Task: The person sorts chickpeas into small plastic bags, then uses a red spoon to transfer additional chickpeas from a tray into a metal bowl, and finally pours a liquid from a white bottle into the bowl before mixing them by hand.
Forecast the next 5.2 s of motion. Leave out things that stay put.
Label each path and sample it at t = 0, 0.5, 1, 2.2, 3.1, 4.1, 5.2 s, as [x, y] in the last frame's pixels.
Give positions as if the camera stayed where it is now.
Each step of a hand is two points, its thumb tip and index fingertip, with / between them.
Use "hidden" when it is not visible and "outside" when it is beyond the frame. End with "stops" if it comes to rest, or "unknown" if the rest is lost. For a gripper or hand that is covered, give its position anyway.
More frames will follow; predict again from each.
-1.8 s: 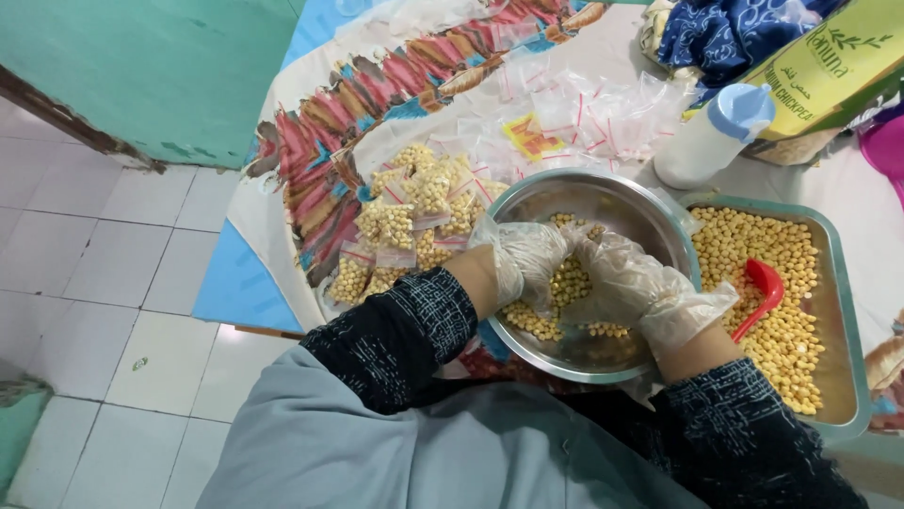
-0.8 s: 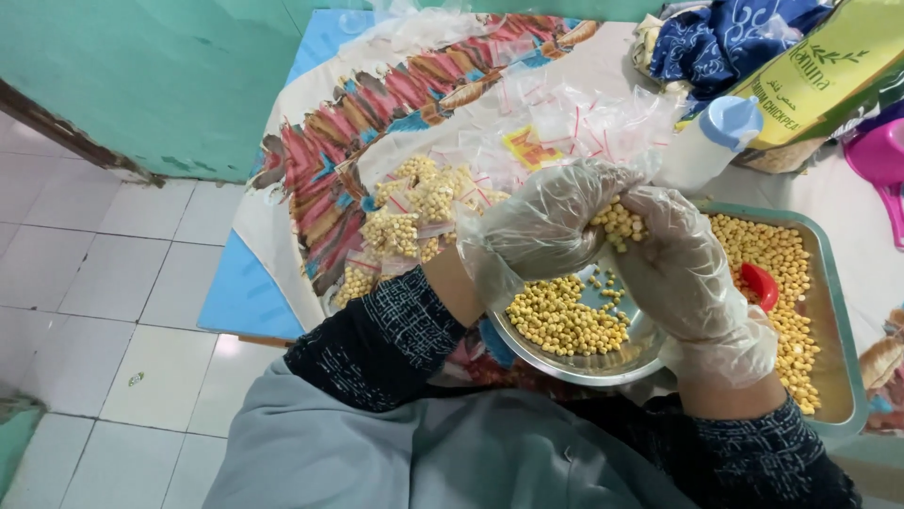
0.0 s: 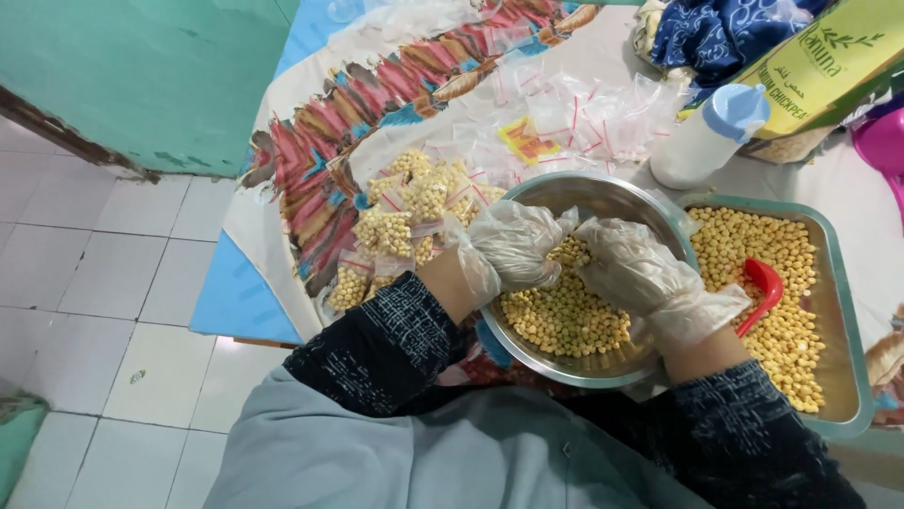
handful of yellow chickpeas: [568, 262] [566, 283] [563, 313] [616, 244] [559, 334] [567, 298] [595, 266]
left hand: [564, 275]/[562, 233] [561, 309]/[566, 250] [540, 352]/[570, 264] [603, 234]/[654, 183] [544, 347]/[534, 321] [530, 330]/[571, 260] [595, 276]/[627, 209]
right hand: [579, 270]/[579, 233] [561, 289]/[573, 272] [552, 349]/[561, 281] [624, 240]/[610, 220] [559, 346]/[541, 317] [563, 337]/[576, 270] [570, 297]/[571, 231]

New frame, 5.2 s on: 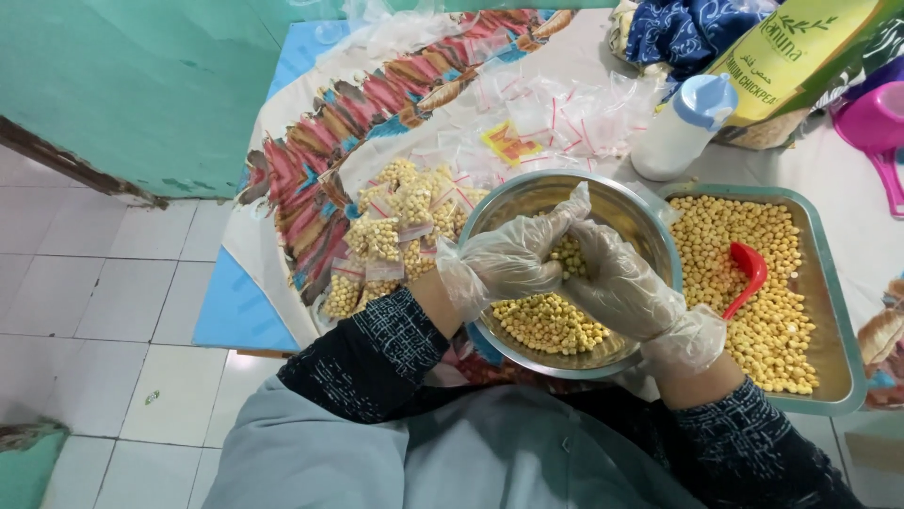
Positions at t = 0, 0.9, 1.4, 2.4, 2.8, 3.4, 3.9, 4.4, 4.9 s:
handful of yellow chickpeas: [568, 257] [552, 281] [544, 306] [553, 307] [547, 319] [550, 294] [541, 295] stops
left hand: [566, 267]/[596, 199] [542, 294]/[577, 233] [532, 321]/[556, 281] [529, 351]/[561, 262] [540, 355]/[551, 288] [551, 309]/[568, 262] [514, 269]/[548, 232] [526, 268]/[538, 250] [535, 274]/[540, 249]
right hand: [547, 289]/[544, 224] [554, 302]/[548, 261] [525, 332]/[529, 309] [547, 317]/[570, 284] [546, 358]/[559, 301] [547, 325]/[541, 280] [563, 283]/[557, 255] [540, 304]/[541, 279] [530, 296]/[530, 252]

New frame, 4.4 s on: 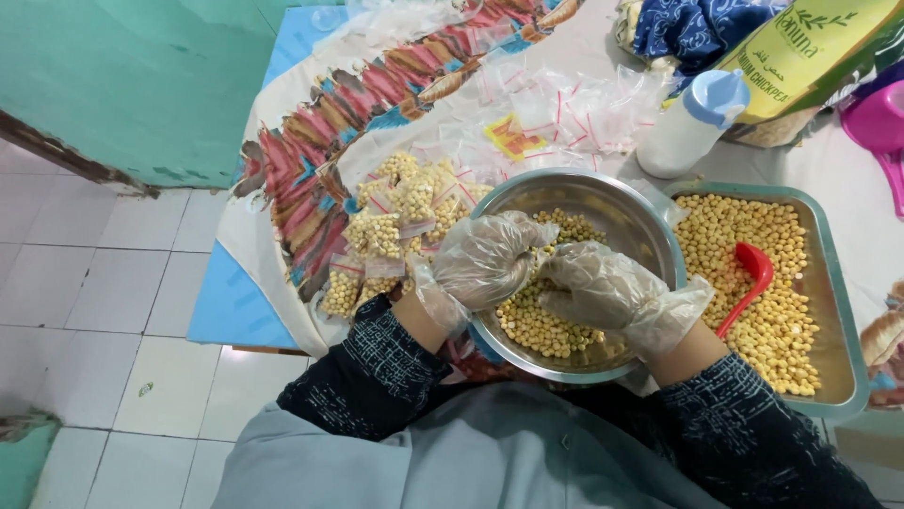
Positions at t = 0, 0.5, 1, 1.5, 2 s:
left hand: [531, 262]/[544, 244] [542, 269]/[547, 243] [545, 278]/[550, 236] [535, 288]/[552, 221] [531, 277]/[545, 231]
right hand: [545, 299]/[545, 273] [535, 291]/[535, 246] [543, 291]/[538, 239] [549, 286]/[556, 246] [555, 275]/[563, 252]

